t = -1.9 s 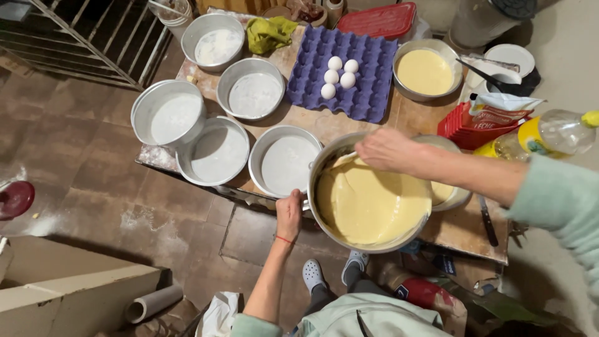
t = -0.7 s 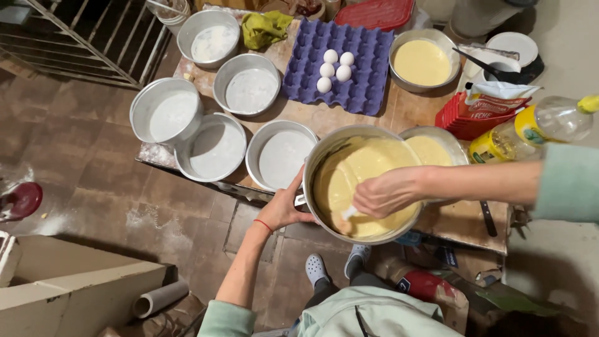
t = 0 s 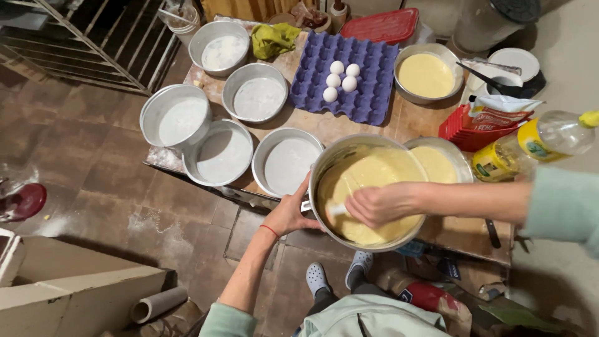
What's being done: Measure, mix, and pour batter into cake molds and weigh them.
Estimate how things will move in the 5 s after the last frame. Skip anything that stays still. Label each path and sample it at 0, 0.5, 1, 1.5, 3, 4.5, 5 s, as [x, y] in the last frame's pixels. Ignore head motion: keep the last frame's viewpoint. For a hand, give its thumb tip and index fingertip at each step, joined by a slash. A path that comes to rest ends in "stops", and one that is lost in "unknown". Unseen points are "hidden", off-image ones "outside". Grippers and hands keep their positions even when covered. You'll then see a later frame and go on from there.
large steel mixing bowl of batter: [369, 193] [369, 193] [369, 192] [368, 193] [386, 182] hidden hidden
orange spatula with white handle: [339, 210] [376, 145] [393, 191] [381, 176] [427, 177] stops
round metal cake mold: [440, 163] [440, 163] [440, 163] [440, 163] [531, 271] hidden outside
left hand: [323, 230]/[310, 168] [325, 232]/[312, 168] [327, 231]/[312, 167] [328, 231]/[313, 168] [329, 208]/[322, 160] unknown
right hand: [356, 211]/[364, 196] [404, 142]/[402, 133] [428, 189]/[429, 186] [404, 196]/[405, 195] [517, 314]/[509, 303] outside outside

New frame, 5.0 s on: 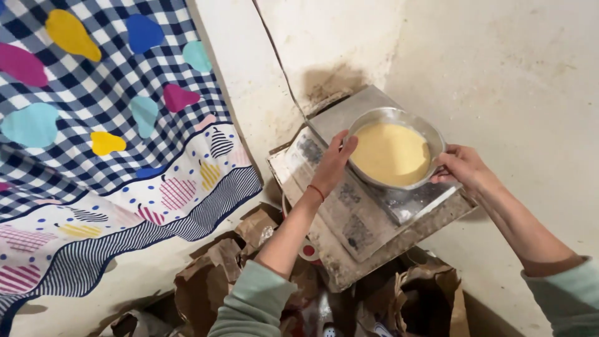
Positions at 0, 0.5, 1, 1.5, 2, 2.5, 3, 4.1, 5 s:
round metal cake mold: [395, 149] [395, 149] [395, 149] [396, 149] [267, 216] outside outside hidden outside
left hand: [354, 140]/[347, 131] [312, 124]/[316, 120] [309, 125]/[313, 119] [346, 140]/[344, 132] [176, 277]/[189, 241] outside outside unknown
right hand: [440, 156]/[433, 158] [461, 151]/[457, 148] [452, 151]/[448, 147] [437, 160]/[438, 152] [318, 200]/[311, 185] outside outside outside outside

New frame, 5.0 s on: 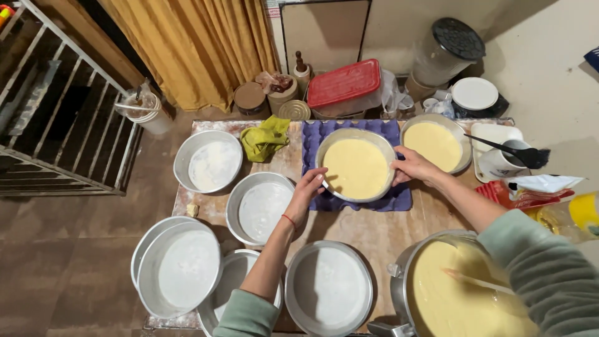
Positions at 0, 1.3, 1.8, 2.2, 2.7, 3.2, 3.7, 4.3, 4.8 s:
large steel mixing bowl of batter: [463, 292] [463, 292] [463, 292] [463, 292] [463, 292] [463, 292] [463, 292] [463, 292] [473, 303]
round metal cake mold: [328, 287] [328, 287] [328, 287] [324, 278] [457, 270] outside [524, 294] [537, 308] [537, 308]
left hand: [320, 175]/[327, 170] [368, 323]/[364, 304] outside/[328, 332] [312, 312]/[314, 315] [406, 333]/[397, 305] outside [403, 332]/[404, 328] outside/[393, 325] [386, 297]/[386, 320]
right hand: [392, 164]/[388, 156] [556, 271]/[552, 259] [589, 316]/[576, 292] [563, 330]/[553, 304] [522, 283]/[531, 238] outside [558, 307]/[553, 301] [570, 322]/[564, 291] [498, 308]/[500, 292]

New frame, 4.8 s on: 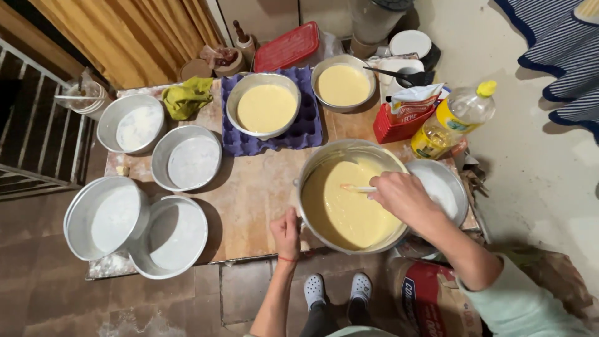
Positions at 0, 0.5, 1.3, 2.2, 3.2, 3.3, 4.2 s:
large steel mixing bowl of batter: [356, 197] [383, 187] [451, 183] [445, 189] [434, 182] [434, 181] [420, 179]
orange spatula with white handle: [363, 189] [401, 182] [468, 194] [472, 205] [506, 194] [497, 195] [474, 201]
left hand: [291, 209]/[297, 230] [315, 134]/[310, 165] [476, 139]/[418, 148] [479, 153]/[421, 156] [442, 129]/[397, 148] [441, 128]/[395, 147] [403, 131]/[370, 154]
right hand: [373, 196]/[375, 183] [452, 195]/[438, 183] [530, 208]/[495, 192] [540, 216]/[509, 201] [592, 218]/[546, 198] [584, 216]/[541, 197] [528, 215]/[506, 200]

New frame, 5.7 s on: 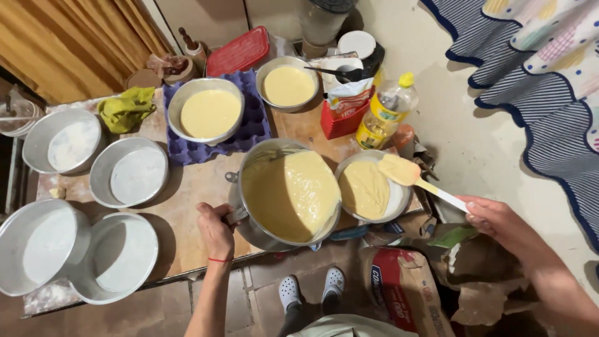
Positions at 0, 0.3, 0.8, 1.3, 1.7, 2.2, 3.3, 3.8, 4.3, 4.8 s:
large steel mixing bowl of batter: [286, 195] [282, 192] [274, 195] stops
orange spatula with white handle: [423, 184] [375, 171] [273, 214] [284, 219] stops
round metal cake mold: [372, 186] [372, 186] [372, 186] [372, 186] [370, 185] [397, 189] outside outside outside outside
left hand: [198, 204]/[237, 219] [185, 210]/[225, 225] [177, 214]/[207, 227] [228, 193]/[228, 188] [391, 200]/[374, 182] [373, 188]/[356, 180] outside outside outside outside
right hand: [467, 205]/[451, 201] [423, 187]/[406, 182] [308, 221]/[283, 207] [398, 181]/[405, 171] [402, 183]/[407, 173] [434, 196]/[438, 182] outside outside outside outside

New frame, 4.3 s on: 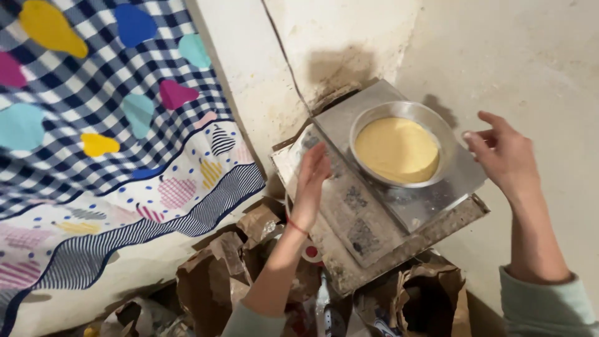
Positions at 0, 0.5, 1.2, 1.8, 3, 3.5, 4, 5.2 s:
left hand: [325, 159]/[322, 143] [247, 222]/[249, 201] outside unknown
right hand: [465, 139]/[478, 117] [358, 194]/[356, 174] outside outside outside outside outside outside

